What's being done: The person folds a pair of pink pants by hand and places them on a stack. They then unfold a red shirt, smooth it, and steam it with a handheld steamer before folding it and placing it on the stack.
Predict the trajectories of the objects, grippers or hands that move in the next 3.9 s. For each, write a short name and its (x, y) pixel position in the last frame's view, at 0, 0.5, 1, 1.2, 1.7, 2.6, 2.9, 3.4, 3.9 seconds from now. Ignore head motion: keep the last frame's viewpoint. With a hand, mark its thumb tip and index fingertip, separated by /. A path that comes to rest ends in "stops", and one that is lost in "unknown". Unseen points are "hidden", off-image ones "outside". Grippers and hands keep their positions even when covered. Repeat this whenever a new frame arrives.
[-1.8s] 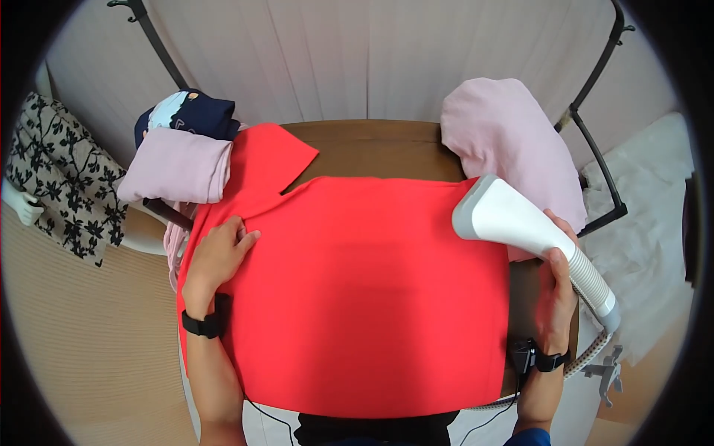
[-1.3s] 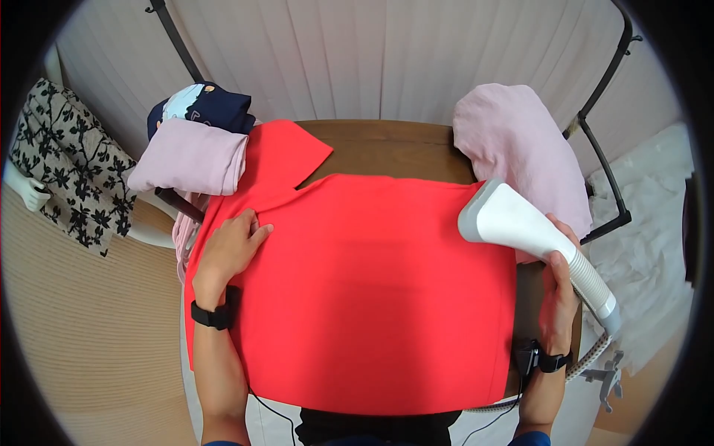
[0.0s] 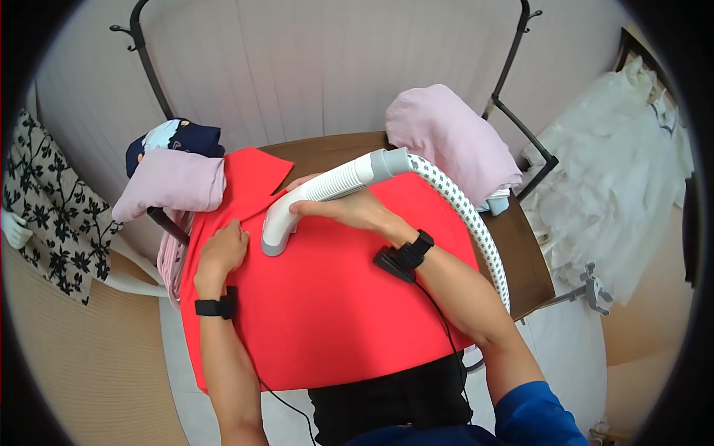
white handheld steamer: (329, 187) (467, 180) (460, 177) (402, 167) (326, 171) (470, 156) (416, 152) (329, 178) (449, 160)
left hand: (245, 233)/(236, 234) (246, 233)/(234, 235) (248, 234)/(238, 234) (254, 234)/(247, 228) (267, 237)/(258, 205) stops
right hand: (299, 208)/(297, 194) (447, 192)/(440, 179) (446, 188)/(438, 173) (380, 180)/(374, 165) (299, 185)/(298, 173) (452, 163)/(450, 154) (401, 159)/(397, 147) (306, 191)/(307, 178) (433, 166)/(429, 156)

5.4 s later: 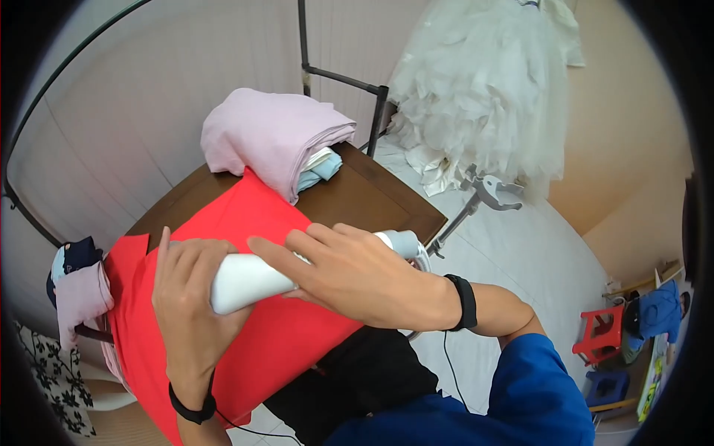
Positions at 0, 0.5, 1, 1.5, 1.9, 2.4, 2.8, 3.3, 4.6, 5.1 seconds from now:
red shirt: (251, 323) (251, 323) (251, 323) (251, 323) (251, 323) (251, 323) (224, 307) (217, 302) stops
white handheld steamer: (284, 271) (500, 123) (477, 151) (483, 161) (500, 173) stops
left hand: (242, 291)/(225, 248) (170, 281)/(156, 244) (173, 268)/(165, 243) (176, 272)/(167, 250) (172, 280)/(163, 263) (196, 314)/(186, 286) (217, 333)/(204, 298) (267, 295)/(240, 261) (148, 266)/(141, 253) (134, 263)/(122, 257)
right hand: (301, 287)/(268, 237) (517, 164)/(522, 137) (492, 185)/(488, 160) (496, 191)/(494, 160) (499, 199)/(499, 174) (498, 202)/(500, 145) (486, 177)/(497, 126) (337, 331)/(288, 296) (165, 209)/(176, 184) (161, 190)/(183, 176)

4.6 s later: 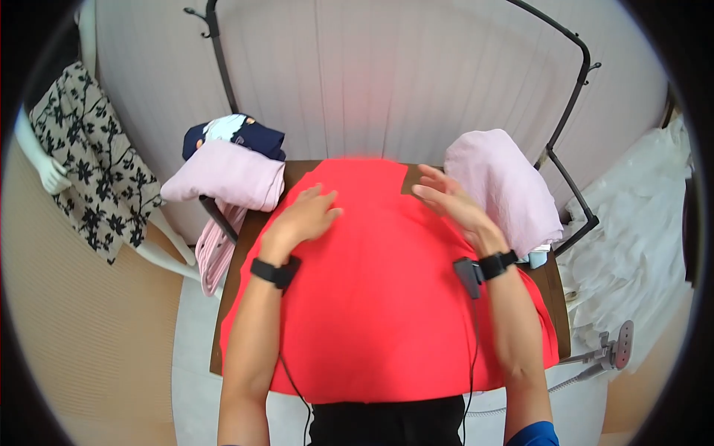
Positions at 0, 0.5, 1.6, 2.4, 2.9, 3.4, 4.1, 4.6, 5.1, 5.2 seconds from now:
red shirt: (374, 290) (371, 285) (373, 278) (370, 272) (368, 282) (367, 265) (367, 272) (365, 283) stops
left hand: (341, 212)/(335, 194) (321, 195)/(305, 178) (321, 181)/(325, 177) (306, 164)/(308, 147) (312, 165)/(316, 151) (293, 172)/(295, 158) (283, 169)/(287, 167) (280, 172)/(288, 170) stops
right hand: (417, 190)/(424, 171) (399, 160)/(414, 160) (407, 156)/(396, 143) (412, 151)/(399, 150) (380, 206)/(390, 209) (396, 141)/(398, 148) (387, 187)/(383, 183) (379, 194)/(370, 187) (389, 197)/(387, 200) (389, 200)/(387, 202)

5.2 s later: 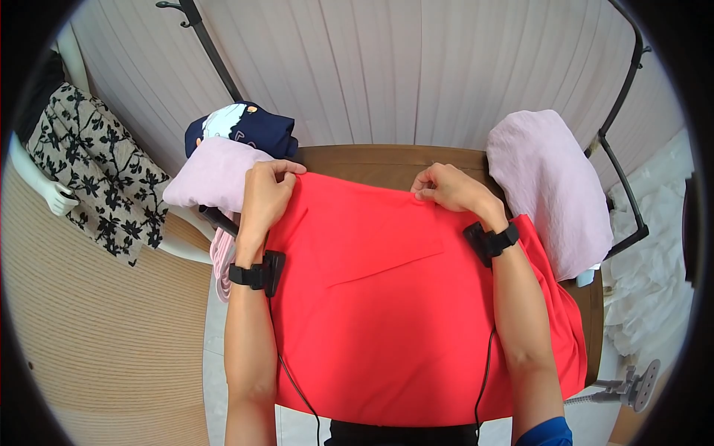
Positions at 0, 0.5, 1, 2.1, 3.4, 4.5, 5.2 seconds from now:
red shirt: (388, 301) (389, 301) (386, 312) (403, 313) (372, 366) (389, 350) (428, 339)
left hand: (289, 175)/(299, 169) (291, 180)/(297, 173) (317, 195)/(325, 188) (322, 309)/(332, 278) outside/(330, 435) (289, 418)/(264, 433) (334, 404)/(339, 378)
right hand: (422, 195)/(420, 196) (420, 190)/(422, 191) (391, 253)/(358, 230) (364, 417)/(362, 414) outside (371, 407)/(368, 395) (374, 410)/(381, 401)

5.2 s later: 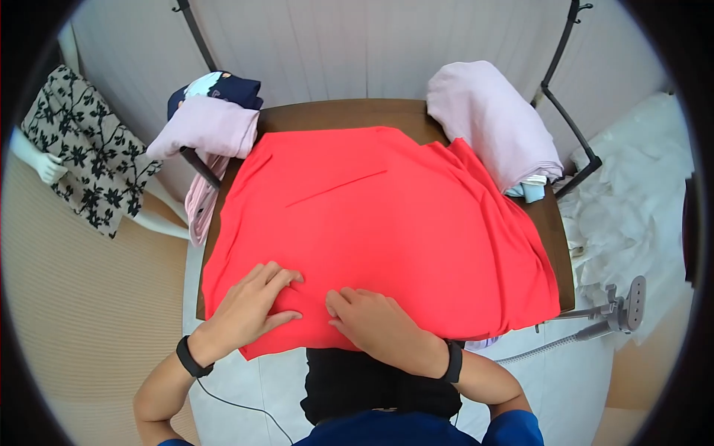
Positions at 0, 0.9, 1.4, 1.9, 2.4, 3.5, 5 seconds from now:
red shirt: (379, 240) (377, 229) (385, 219) (373, 223) (363, 231) (372, 244) (374, 267)
left hand: (296, 316)/(298, 283) (300, 301)/(316, 254) (318, 247)/(331, 202) (275, 273)/(277, 205) (260, 304)/(250, 231) (240, 346)/(244, 345) (238, 386)/(242, 374)
right hand: (336, 323)/(342, 310) (455, 122)/(457, 119) (496, 95)/(497, 84) (405, 294)/(388, 237) (438, 314)/(390, 255) (433, 366)/(436, 364) (563, 336)/(572, 331)

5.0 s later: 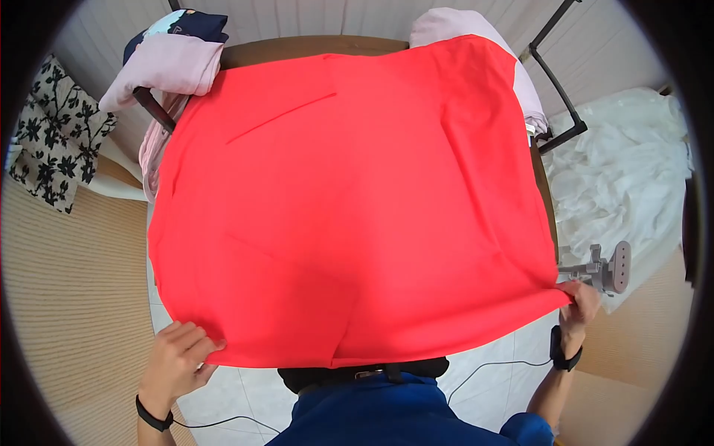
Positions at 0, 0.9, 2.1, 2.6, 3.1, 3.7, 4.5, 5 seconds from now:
red shirt: (357, 206) (351, 188) (345, 161) (408, 157) (395, 160) (339, 162) (341, 183) (352, 161)
left hand: (209, 362)/(212, 347) (158, 331)/(162, 321) (155, 252)/(153, 237) (147, 238)/(145, 256) (145, 249)/(138, 266) (221, 246)/(218, 189) (213, 259)/(207, 203) (226, 96)/(242, 72)
right hand: (555, 290)/(564, 285) (599, 238)/(598, 230) (550, 225)/(544, 225) (559, 232)/(553, 236) (543, 238)/(542, 239) (515, 213)/(511, 182) (532, 187)/(539, 182) (485, 63)/(475, 39)

